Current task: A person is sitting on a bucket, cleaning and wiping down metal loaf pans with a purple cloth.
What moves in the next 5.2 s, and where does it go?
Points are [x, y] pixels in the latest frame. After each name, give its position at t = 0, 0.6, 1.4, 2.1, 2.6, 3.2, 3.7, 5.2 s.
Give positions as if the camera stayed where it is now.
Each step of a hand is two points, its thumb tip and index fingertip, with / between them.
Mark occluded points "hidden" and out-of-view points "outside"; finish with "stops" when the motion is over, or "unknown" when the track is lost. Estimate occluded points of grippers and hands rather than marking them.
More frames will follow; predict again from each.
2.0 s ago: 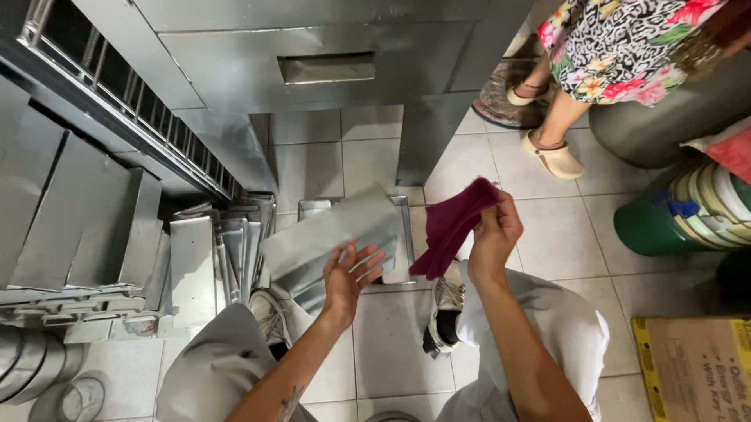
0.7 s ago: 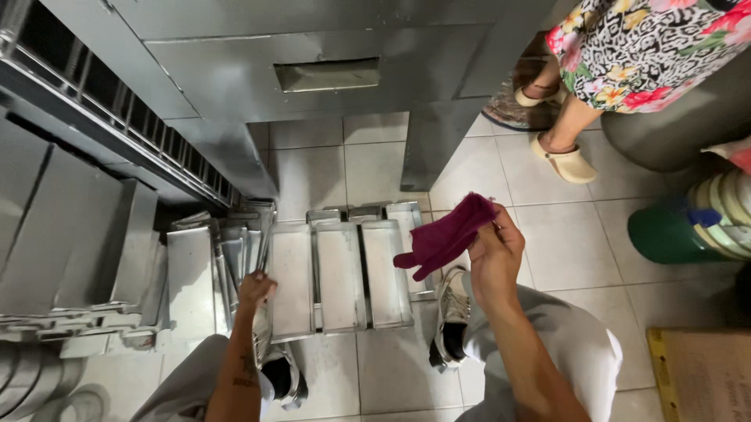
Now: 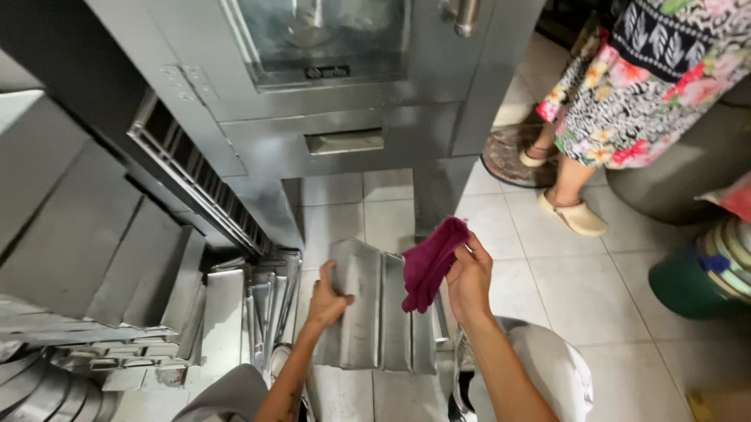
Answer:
purple cloth: [432, 261] [432, 263] [433, 291] [372, 336] [368, 345] [356, 361] [343, 375] [413, 301]
metal three-loaf pan: [373, 308] [347, 295] [353, 302] [360, 301] stops
left hand: [355, 308]/[337, 270] [369, 307]/[361, 261] [372, 295]/[381, 272] [372, 292]/[383, 271] [374, 299]/[384, 274] stops
right hand: [459, 248]/[455, 238] [453, 253]/[454, 247] [465, 288]/[466, 281] [368, 352]/[366, 359] [350, 367]/[344, 362] [365, 351]/[360, 340] [343, 367]/[351, 370] [427, 288]/[419, 292]

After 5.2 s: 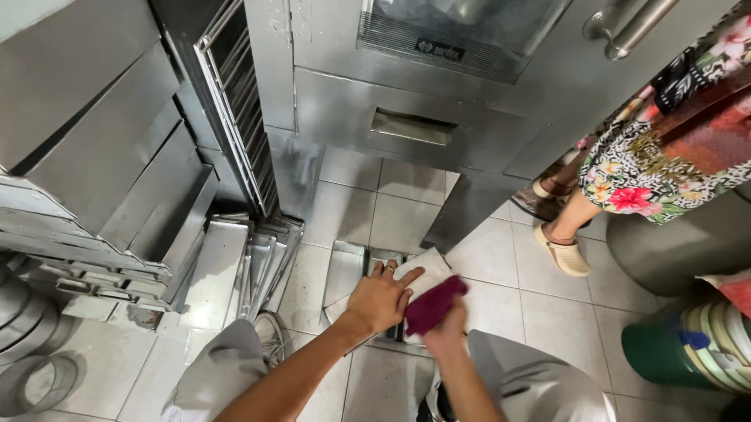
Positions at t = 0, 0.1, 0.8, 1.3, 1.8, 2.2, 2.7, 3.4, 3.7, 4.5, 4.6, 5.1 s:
purple cloth: [433, 304] [404, 324] [447, 287] [450, 276] [418, 302] [383, 328] [390, 325] [365, 340] [366, 342] [368, 349] [392, 335] [382, 344]
left hand: [410, 298]/[422, 273] [409, 295]/[423, 273] [406, 295]/[423, 276] [399, 298]/[420, 272] [399, 294]/[419, 271] [401, 287]/[417, 266] [403, 287]/[416, 268] [400, 287]/[416, 265] [405, 288]/[419, 267] [406, 294]/[422, 271] [409, 294]/[423, 272] [423, 311]/[421, 269]
right hand: [450, 295]/[442, 296] [419, 312]/[399, 307] [467, 285]/[453, 290] [468, 279]/[446, 278] [420, 299]/[402, 300] [389, 335]/[386, 337] [395, 335]/[383, 323] [354, 349]/[347, 346] [404, 311]/[412, 278] [361, 360]/[362, 359] [393, 329]/[395, 302] [399, 326]/[402, 314]

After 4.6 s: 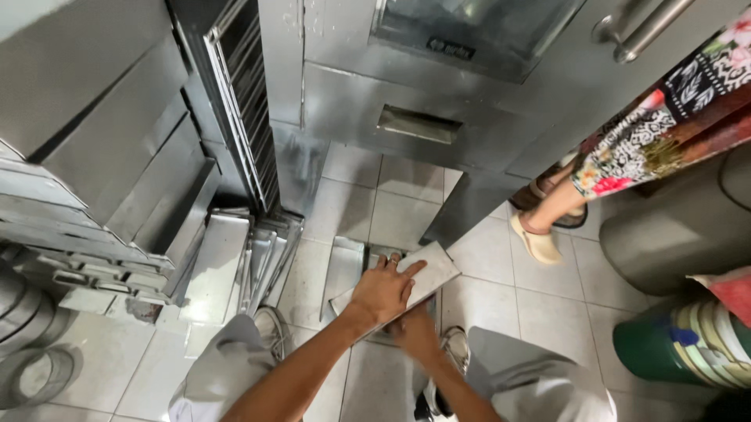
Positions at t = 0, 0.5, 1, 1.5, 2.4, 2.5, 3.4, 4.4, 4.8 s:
purple cloth: [393, 329] [384, 338] [374, 346] [348, 355] hidden hidden hidden [376, 337] [355, 354]
left hand: [412, 289]/[425, 267] [426, 305]/[424, 264] [426, 306]/[424, 266] [424, 303]/[422, 265] [427, 301]/[424, 262] [427, 302]/[426, 262] [428, 307]/[426, 268] [425, 295]/[423, 259] [428, 295]/[426, 259]
right hand: [394, 324]/[396, 297] [400, 321]/[402, 309] [368, 354]/[366, 342] [352, 356]/[355, 337] [376, 318]/[371, 316] [367, 336]/[361, 319] [353, 355]/[350, 342] [367, 351]/[368, 344] [349, 352]/[348, 336]

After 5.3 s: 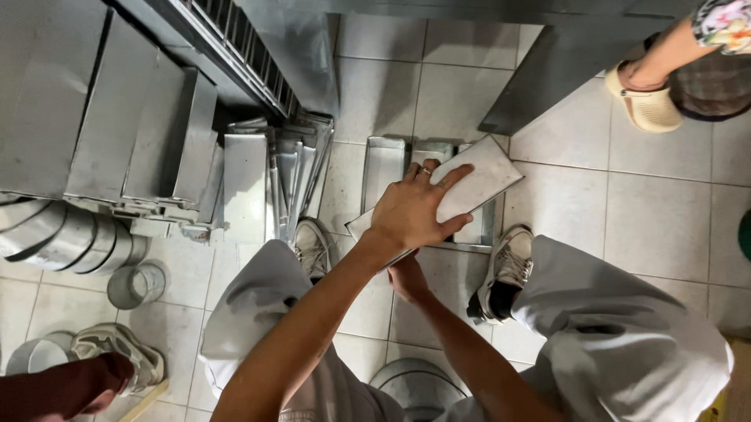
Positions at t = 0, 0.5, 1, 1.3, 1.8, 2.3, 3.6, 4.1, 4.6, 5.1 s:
purple cloth: [423, 251] [451, 234] [433, 247] [413, 256] [429, 246] [472, 207] [501, 231] [474, 162] [484, 163] [486, 168]
metal three-loaf pan: [434, 198] [426, 201] [425, 218] [422, 215] [421, 216] [420, 209] [424, 217] [432, 215] [429, 217] [424, 217]
left hand: [468, 226]/[470, 172] [467, 228]/[466, 175] [465, 242]/[465, 188] [464, 240]/[463, 186] [462, 240]/[462, 187] [464, 229]/[461, 175] [460, 220]/[454, 177] [430, 215]/[436, 200] [425, 197]/[430, 188] [419, 180]/[426, 187]
right hand: [388, 279]/[389, 277] [474, 240]/[464, 240] [455, 243]/[447, 220] [442, 234]/[413, 222] [448, 231]/[432, 223] [471, 214]/[462, 211] [535, 235]/[529, 223] [463, 204]/[463, 168] [472, 205]/[471, 173] [469, 207]/[484, 206]

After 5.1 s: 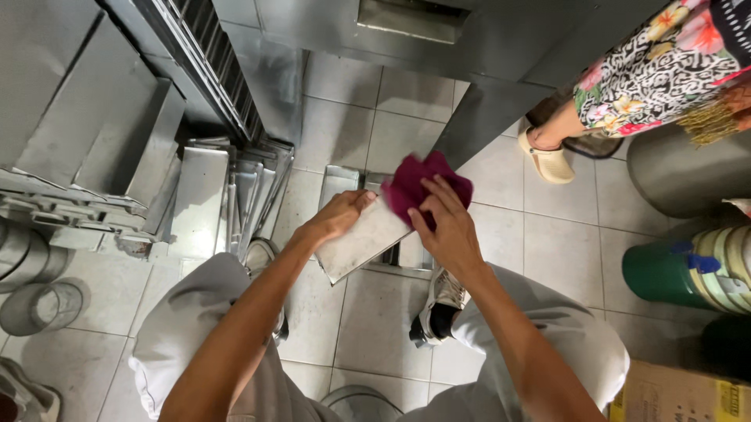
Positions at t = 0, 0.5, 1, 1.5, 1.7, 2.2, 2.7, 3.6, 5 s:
purple cloth: [425, 186] [417, 184] [441, 202] [388, 266] [416, 250] [445, 161] [493, 154] [406, 212] [409, 217]
metal three-loaf pan: [373, 230] [371, 232] [378, 224] [367, 227] [372, 244] [396, 225] [380, 221] [370, 243] [372, 240]
left hand: [370, 196]/[375, 205] [374, 198]/[377, 208] [376, 196]/[380, 205] [374, 209]/[365, 199] [366, 206]/[368, 161] [372, 216]/[372, 219] [367, 204]/[368, 210] [368, 216]/[387, 212] [372, 208]/[379, 202]
right hand: [411, 218]/[423, 218] [405, 217]/[412, 216] [433, 221]/[445, 226] [378, 243]/[387, 252] [391, 253]/[396, 255] [436, 170]/[446, 164] [493, 145]/[515, 124] [379, 261]/[367, 246] [390, 264]/[375, 242]

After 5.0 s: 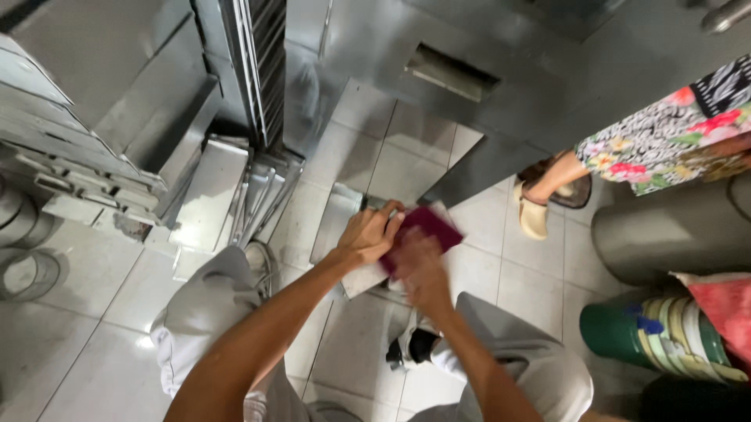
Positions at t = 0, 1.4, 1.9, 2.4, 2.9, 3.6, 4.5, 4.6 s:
purple cloth: [424, 236] [426, 235] [385, 245] [397, 246] [401, 247] [377, 252] [384, 259] [367, 266]
metal three-loaf pan: [393, 250] [382, 219] [377, 215] [385, 218] [386, 218] [376, 220] [375, 213] [374, 213]
left hand: [400, 221]/[403, 217] [401, 233]/[398, 188] [398, 231]/[394, 186] [404, 240]/[404, 194] [404, 242]/[405, 196] [398, 229]/[393, 185] [392, 223]/[392, 180] [393, 222]/[392, 180]
right hand: [400, 276]/[390, 254] [441, 243]/[436, 240] [362, 272]/[356, 264] [353, 281]/[357, 263] [361, 282]/[360, 252] [363, 267]/[363, 254] [385, 274]/[387, 261] [366, 282]/[368, 267]

